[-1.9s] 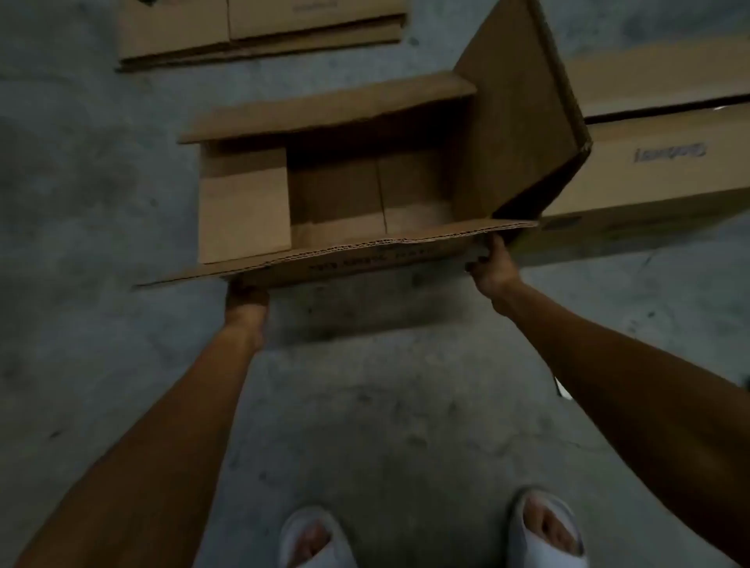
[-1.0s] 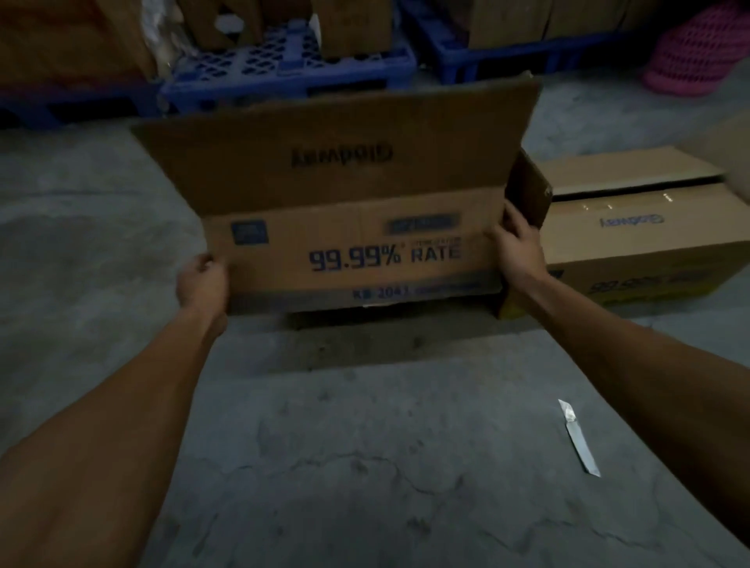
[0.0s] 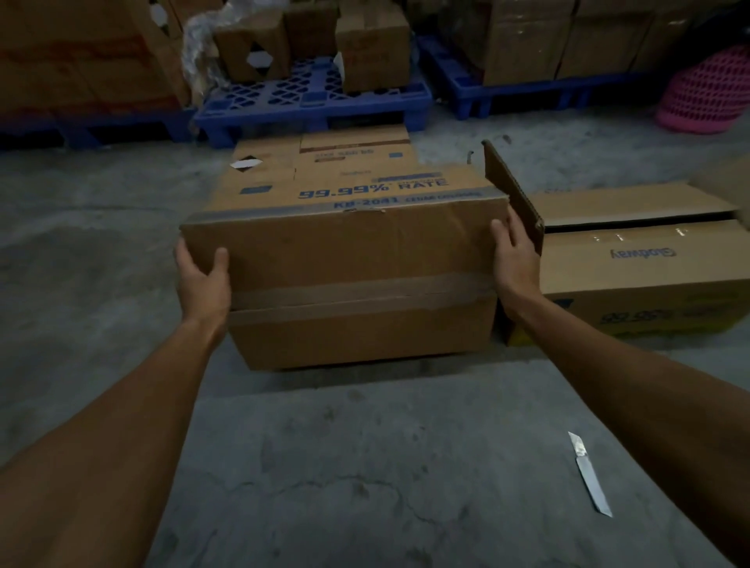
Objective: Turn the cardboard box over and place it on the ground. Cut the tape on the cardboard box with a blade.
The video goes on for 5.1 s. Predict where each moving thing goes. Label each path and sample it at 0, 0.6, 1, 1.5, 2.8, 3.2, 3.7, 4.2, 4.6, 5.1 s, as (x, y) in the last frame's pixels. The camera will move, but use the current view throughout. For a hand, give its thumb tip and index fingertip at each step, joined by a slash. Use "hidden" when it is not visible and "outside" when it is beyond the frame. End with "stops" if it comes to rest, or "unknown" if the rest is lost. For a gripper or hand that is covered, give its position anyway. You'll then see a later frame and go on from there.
brown cardboard box with grey stripe: (357, 263) (346, 252) (350, 300) (310, 296) (318, 345) stops
silver cutting blade: (589, 474) (589, 474) (589, 474) (589, 474) (589, 474) (575, 445) (555, 457) (557, 455) (474, 306) (333, 296)
left hand: (221, 249)/(187, 237) (209, 241)/(167, 210) (215, 263)/(206, 250) (308, 285)/(287, 252) (392, 307)/(380, 289) (438, 309)/(423, 280) (418, 314)/(414, 288) (418, 314)/(414, 288) (363, 304)/(357, 281) (276, 311)/(242, 297)
right hand: (499, 218)/(505, 203) (477, 204)/(508, 182) (455, 231)/(479, 215) (415, 270)/(440, 259) (478, 340)/(473, 355) (581, 462)/(592, 455) (574, 460)/(579, 455) (565, 458)/(575, 456) (478, 298)/(474, 307) (353, 295)/(352, 296)

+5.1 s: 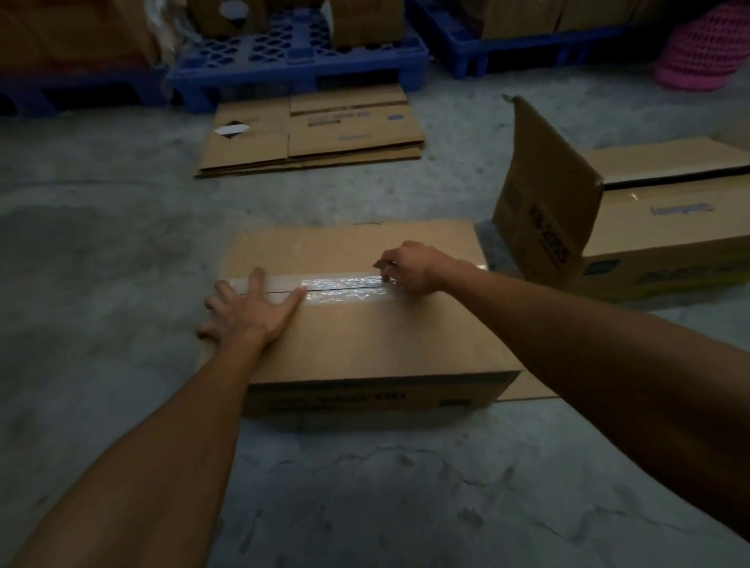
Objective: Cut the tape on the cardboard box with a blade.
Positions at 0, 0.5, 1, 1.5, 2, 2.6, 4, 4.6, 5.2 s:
silver cutting blade: (382, 266) (331, 283) (308, 292) (337, 291) (414, 288) (499, 281) (484, 283) (482, 271) (478, 282)
left hand: (305, 287)/(262, 274) (285, 304)/(259, 284) (281, 307)/(255, 285) (279, 309)/(254, 289) (359, 294)/(349, 269) (366, 297)/(351, 268) (390, 283)/(381, 258) (401, 293)/(387, 266) (399, 294)/(386, 267)
right hand: (386, 266)/(381, 266) (339, 284)/(323, 279) (305, 289)/(297, 286) (337, 278)/(335, 281) (405, 281)/(392, 284) (466, 276)/(460, 271) (463, 271)/(451, 271) (455, 268)/(447, 262) (455, 284)/(439, 279)

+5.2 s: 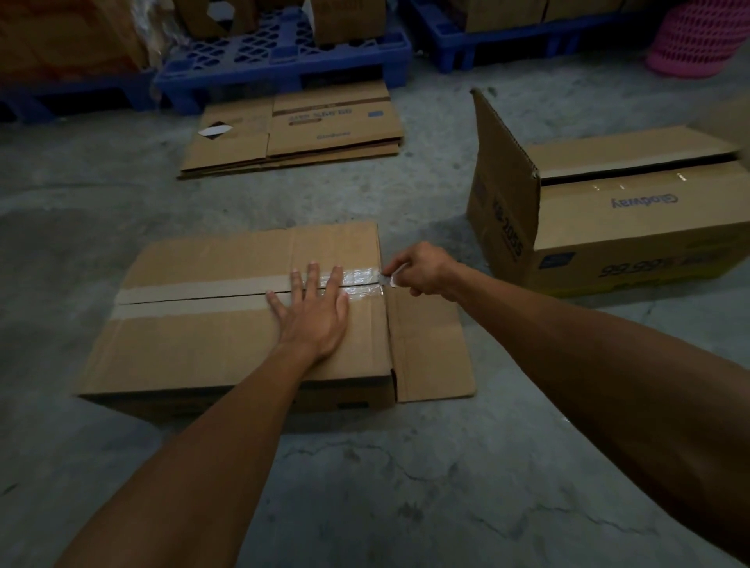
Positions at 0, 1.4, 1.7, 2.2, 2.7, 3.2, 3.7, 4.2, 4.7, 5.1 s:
brown cardboard box with grey stripe: (248, 316) (241, 317) (239, 314) (259, 301) (266, 302) (308, 282) (297, 273) (312, 281) (355, 272) (294, 285)
silver cutting blade: (396, 278) (389, 276) (400, 289) (397, 268) (364, 251) (355, 248) (339, 242) (355, 257) (419, 249) (369, 252)
left hand: (344, 290)/(336, 263) (360, 286)/(346, 273) (358, 263)/(340, 248) (313, 281)/(297, 240) (189, 317)/(118, 307) (207, 285)/(155, 274) (234, 291)/(204, 271) (277, 328)/(250, 320) (343, 303)/(293, 261) (313, 353)/(272, 308)
right hand: (401, 279)/(387, 275) (400, 274)/(388, 267) (401, 290)/(389, 287) (397, 272)/(401, 280) (369, 256)/(377, 266) (348, 257)/(361, 269) (345, 247)/(343, 260) (346, 251)/(375, 268) (415, 244)/(437, 255) (376, 254)/(379, 257)

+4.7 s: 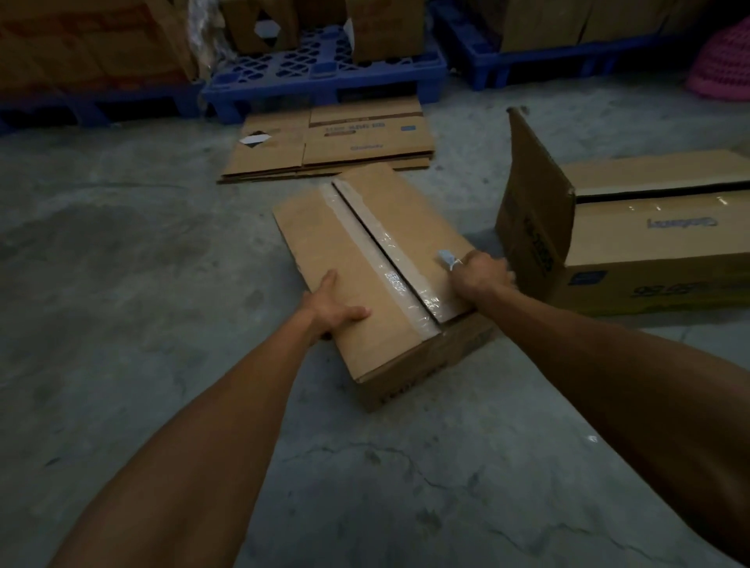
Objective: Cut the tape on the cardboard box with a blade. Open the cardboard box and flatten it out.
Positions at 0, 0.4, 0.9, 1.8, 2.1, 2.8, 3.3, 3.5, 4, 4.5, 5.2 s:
brown cardboard box with grey stripe: (387, 279) (328, 287) (325, 295) (328, 277) (328, 277) (326, 277) (320, 259) (321, 271) (315, 269) (326, 302) (314, 322)
silver cutting blade: (450, 260) (402, 260) (452, 269) (448, 286) (445, 296) (440, 277) (432, 271) (436, 275) (527, 403) (532, 430) (533, 424)
left hand: (375, 307)/(329, 265) (344, 353)/(306, 307) (373, 378)/(386, 292) (406, 345)/(402, 269) (397, 330)/(392, 257) (395, 295)/(388, 247) (426, 297)/(393, 307) (362, 343)/(369, 281) (370, 347)/(357, 286) (402, 358)/(394, 323) (361, 329)/(368, 328)
right hand: (447, 255)/(466, 267) (408, 262)/(410, 266) (440, 271)/(438, 289) (450, 280)/(448, 291) (446, 289)/(444, 299) (442, 277)/(436, 282) (431, 269)/(431, 277) (434, 276)/(434, 282) (526, 393)/(527, 394) (516, 380)/(525, 378) (421, 284)/(438, 254)

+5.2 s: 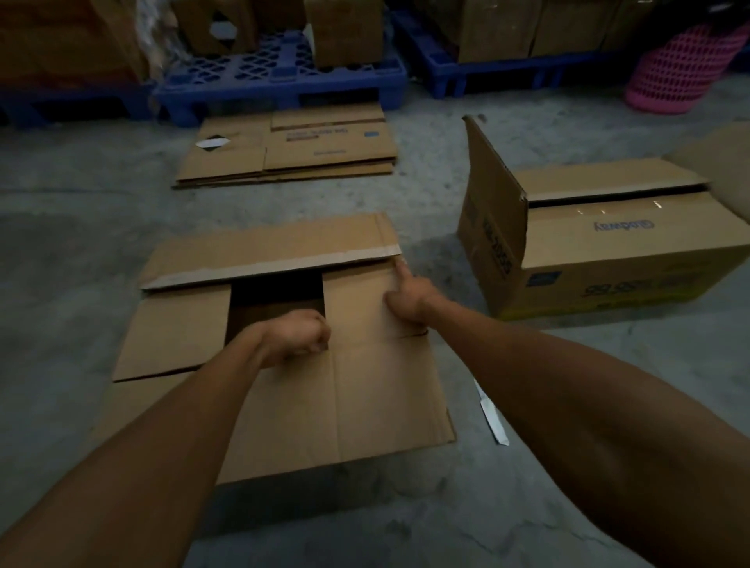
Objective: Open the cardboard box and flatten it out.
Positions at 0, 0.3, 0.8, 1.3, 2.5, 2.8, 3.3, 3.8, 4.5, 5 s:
brown cardboard box with grey stripe: (275, 334) (278, 329) (284, 313) (292, 316) (321, 330) (328, 320) (319, 306) (324, 324) (301, 349) (294, 320)
left hand: (325, 338)/(332, 337) (347, 310)/(337, 312) (378, 269)/(376, 270) (439, 350)/(431, 271) (266, 329)/(272, 298) (266, 317)/(274, 286) (143, 284)/(139, 259) (193, 348)/(170, 300) (365, 381)/(363, 367) (367, 380)/(376, 360)
right hand: (385, 290)/(401, 259) (396, 251)/(399, 265) (409, 256)/(410, 273) (430, 219)/(424, 209) (450, 302)/(457, 285) (457, 294)/(465, 281) (436, 292)/(442, 253) (435, 298)/(438, 253) (403, 275)/(415, 269) (382, 247)/(376, 202)

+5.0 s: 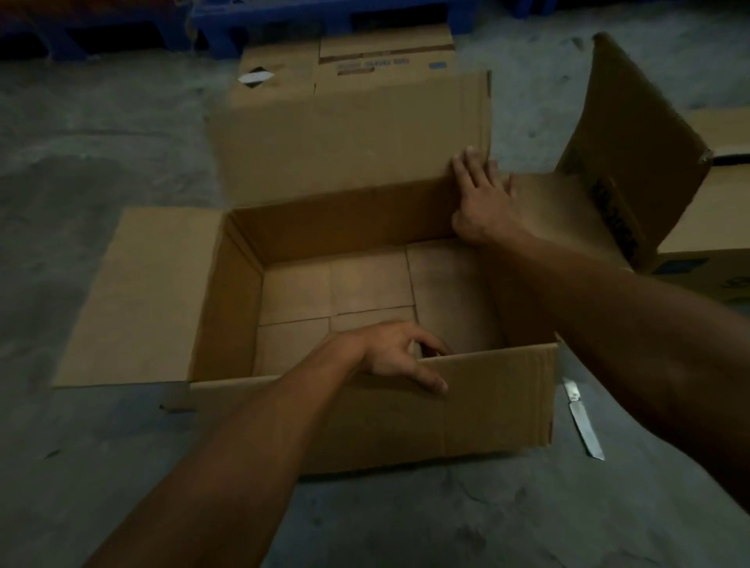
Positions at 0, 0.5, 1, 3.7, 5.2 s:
brown cardboard box with grey stripe: (357, 299) (354, 303) (363, 305) (338, 273) (313, 267)
left hand: (447, 383)/(453, 354) (444, 383)/(447, 354) (427, 349)/(407, 356) (77, 232)/(135, 241) (430, 158)/(411, 123)
right hand: (462, 214)/(459, 158) (464, 225)/(472, 171) (518, 279)/(546, 263) (532, 218)/(516, 163) (525, 139)/(498, 174)

